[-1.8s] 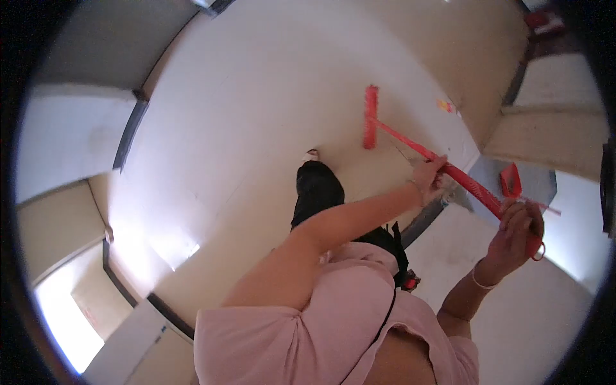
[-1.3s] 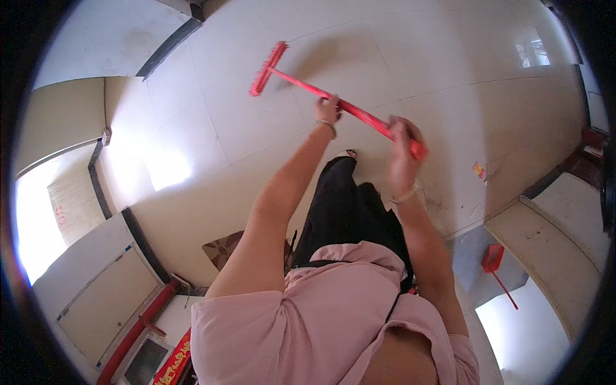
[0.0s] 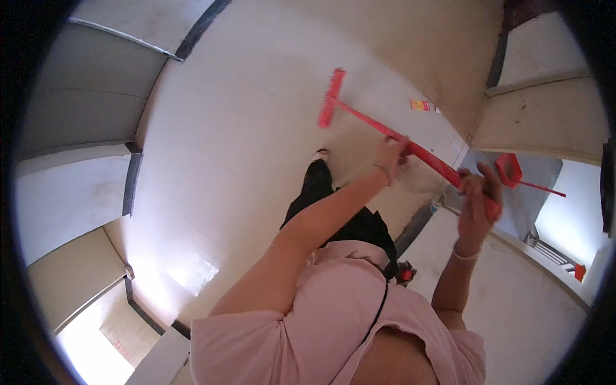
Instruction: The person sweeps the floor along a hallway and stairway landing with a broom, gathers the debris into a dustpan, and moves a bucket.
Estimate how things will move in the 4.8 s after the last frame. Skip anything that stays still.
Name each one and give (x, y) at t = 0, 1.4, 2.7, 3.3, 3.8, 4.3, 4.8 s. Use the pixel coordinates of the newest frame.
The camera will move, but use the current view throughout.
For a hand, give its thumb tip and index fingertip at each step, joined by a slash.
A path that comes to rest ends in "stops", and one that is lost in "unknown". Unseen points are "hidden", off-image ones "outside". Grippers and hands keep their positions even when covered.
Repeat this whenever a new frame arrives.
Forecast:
red long-handled broom: (378, 126) (388, 23) outside (518, 49) (524, 70) (537, 148) (541, 113)
small red and yellow packet: (420, 105) (420, 105) (420, 105) (420, 105) (420, 105) (474, 172) hidden
left hand: (405, 137)/(404, 137) (406, 51)/(404, 54) (459, 9)/(457, 10) (521, 74)/(517, 74) (514, 83)/(512, 83) (527, 174)/(521, 169) (525, 123)/(524, 124)
right hand: (476, 185)/(479, 166) (450, 49)/(447, 47) (491, 7)/(490, 7) (558, 66)/(557, 67) (536, 92)/(534, 92) (564, 186)/(562, 186) (562, 145)/(561, 144)

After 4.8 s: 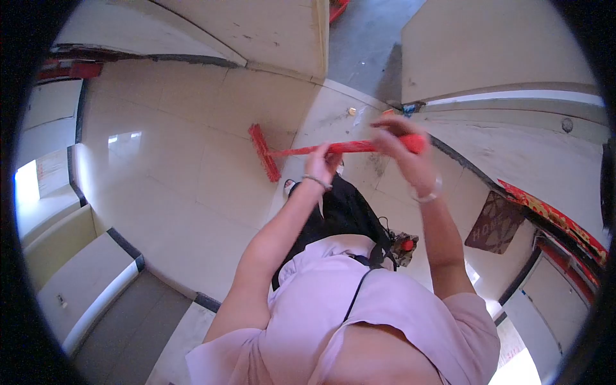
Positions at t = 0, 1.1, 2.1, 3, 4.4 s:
red long-handled broom: (306, 150) (479, 86) (411, 239) (425, 72) (495, 183)
small red and yellow packet: hidden hidden (477, 159) (520, 108) (399, 65)
left hand: (326, 143)/(328, 146) (495, 120)/(495, 100) (424, 231)/(423, 228) outside (538, 141)/(529, 135)
right hand: (383, 135)/(376, 126) (521, 130)/(532, 103) (395, 221)/(390, 219) (377, 41)/(385, 67) (466, 139)/(460, 147)

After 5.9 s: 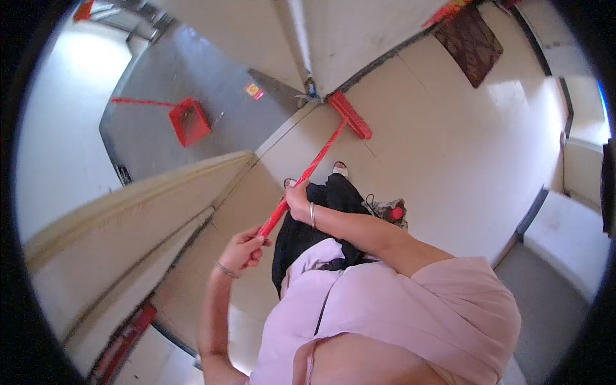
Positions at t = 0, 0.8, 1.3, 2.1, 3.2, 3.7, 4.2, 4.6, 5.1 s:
red long-handled broom: (312, 167) (224, 192) (212, 218) (138, 245) (158, 90) (124, 89) (117, 85) (109, 73) (154, 54)
left hand: (263, 237)/(268, 228) (166, 252)/(175, 252) (151, 257)/(158, 253) (109, 263)/(115, 254) (130, 72)/(133, 70) (99, 79)/(101, 75) (99, 126)/(92, 124) (143, 147)/(140, 146) (160, 133)/(162, 135)
right hand: (287, 186)/(303, 177) (235, 189)/(236, 187) (230, 203)/(228, 202) (161, 213)/(158, 210) (175, 91)/(171, 95) (138, 79)/(133, 87) (112, 80)/(112, 81) (106, 62)/(106, 66) (157, 47)/(158, 49)

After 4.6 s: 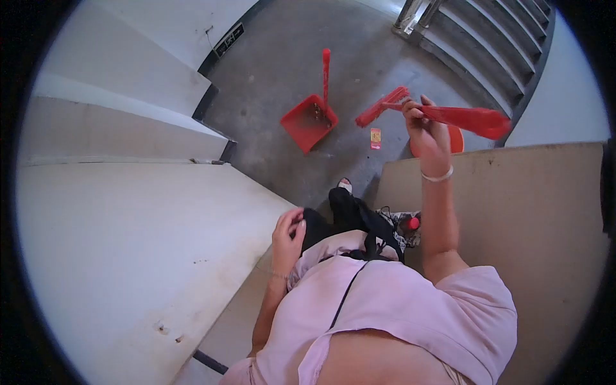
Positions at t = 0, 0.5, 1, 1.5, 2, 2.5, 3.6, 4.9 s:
red long-handled broom: (404, 108) (404, 118) (385, 73) (364, 53) (376, 71) (376, 77) (367, 141) (315, 147)
red long-handled dustpan: (310, 121) (310, 121) (310, 121) (310, 121) (310, 121) (310, 121) (310, 121) (317, 157)
left hand: (303, 224)/(301, 212) (308, 168)/(304, 165) (262, 168)/(263, 170) (206, 110)/(208, 112) (230, 68)/(231, 68) (300, 18)/(307, 20) (372, 107)/(385, 122) (329, 125)/(334, 132)
right hand: (425, 98)/(417, 100) (413, 124)/(411, 125) (398, 73)/(393, 73) (371, 49)/(367, 51) (378, 79)/(374, 81) (352, 92)/(353, 94) (324, 99)/(320, 111) (275, 92)/(273, 104)

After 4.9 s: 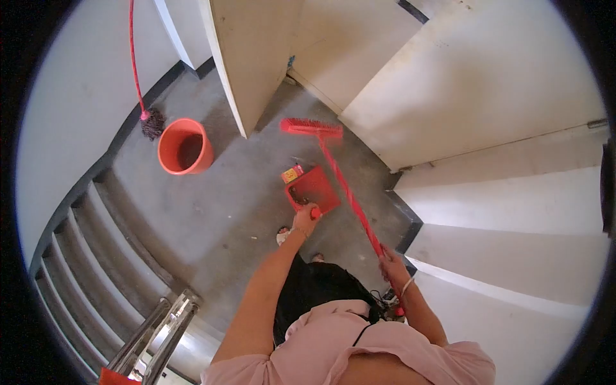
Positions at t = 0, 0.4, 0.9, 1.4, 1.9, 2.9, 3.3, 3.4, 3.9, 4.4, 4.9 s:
red long-handled broom: (348, 193) (327, 133) (326, 167) (347, 230) (276, 217) (293, 288) (360, 277) (362, 271) (357, 196) (383, 214) (362, 214)
red long-handled dustpan: (312, 193) (285, 214) (259, 263) (268, 299) (288, 323) (278, 303) (282, 297) (284, 287) (291, 252) (296, 246) (298, 245)
left hand: (321, 215)/(317, 207) (275, 257)/(268, 249) (268, 325)/(261, 323) (287, 363)/(283, 362) (304, 378)/(301, 378) (295, 364)/(289, 364) (283, 352)/(278, 351) (284, 343)/(278, 341) (291, 304)/(286, 300) (307, 310)/(299, 307) (314, 309)/(303, 308)
right hand: (382, 257)/(382, 247) (342, 164)/(341, 157) (351, 194)/(347, 184) (397, 243)/(388, 235) (308, 220)/(299, 210) (337, 279)/(326, 272) (413, 287)/(407, 278) (418, 286)/(413, 276) (370, 214)/(366, 209) (408, 237)/(404, 229) (378, 232)/(373, 219)

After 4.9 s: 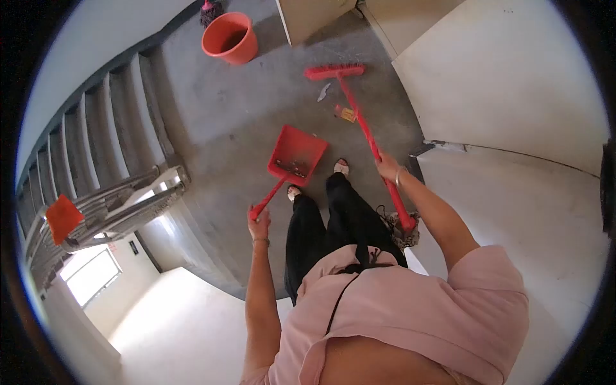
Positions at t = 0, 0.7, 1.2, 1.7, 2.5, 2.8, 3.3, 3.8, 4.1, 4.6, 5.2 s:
red long-handled broom: (366, 130) (386, 163) (330, 191) (322, 185) (309, 223) (340, 179) (340, 179) (327, 235) (310, 276) (315, 238) (289, 291)
red long-handled dustpan: (295, 157) (295, 167) (294, 169) (294, 169) (294, 169) (294, 169) (289, 181) (292, 196) (291, 202) (275, 218) (276, 222)
small red and yellow packet: (346, 114) (346, 114) (346, 114) (346, 114) (310, 172) (304, 173) (304, 173) (292, 207) (285, 224) (262, 276) (262, 276)
left hand: (265, 209)/(256, 204) (259, 206)/(252, 201) (287, 264)/(262, 237) (312, 254)/(314, 251) (317, 328)/(317, 317) (259, 230)/(240, 218) (254, 250)/(247, 246) (256, 244)/(249, 240) (242, 248)/(236, 244) (240, 284)/(234, 281) (238, 291)/(233, 288)
right hand: (375, 159)/(376, 144) (393, 190)/(391, 185) (323, 206)/(320, 209) (320, 185)/(320, 188) (300, 238)/(303, 237) (339, 195)/(338, 190) (347, 201)/(348, 195) (361, 271)/(356, 247) (369, 317)/(365, 292) (338, 266)/(335, 240) (336, 322)/(331, 298)

